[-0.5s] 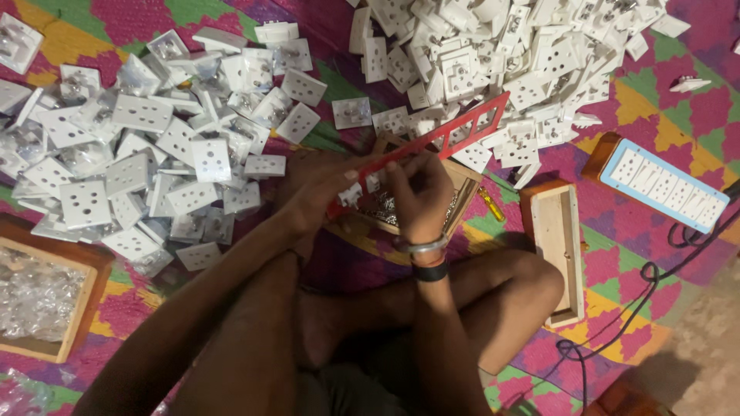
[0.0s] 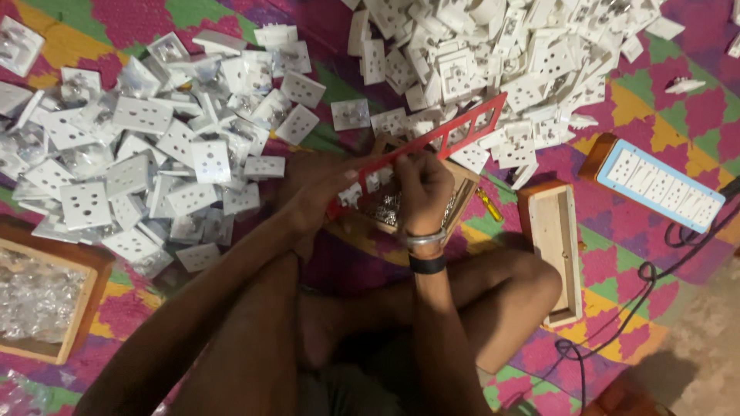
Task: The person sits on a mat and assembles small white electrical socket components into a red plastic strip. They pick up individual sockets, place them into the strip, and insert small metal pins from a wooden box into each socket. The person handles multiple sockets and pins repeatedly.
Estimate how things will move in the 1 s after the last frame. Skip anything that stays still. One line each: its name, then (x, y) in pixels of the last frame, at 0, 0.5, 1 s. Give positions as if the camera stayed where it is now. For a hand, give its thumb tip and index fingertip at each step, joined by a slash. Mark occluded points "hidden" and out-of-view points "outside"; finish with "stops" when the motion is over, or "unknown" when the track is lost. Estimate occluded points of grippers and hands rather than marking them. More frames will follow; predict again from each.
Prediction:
left hand: (352, 178)/(375, 165) (354, 182)/(377, 169) (340, 164)/(357, 167)
right hand: (397, 162)/(407, 185) (398, 166)/(403, 185) (427, 212)/(437, 210)

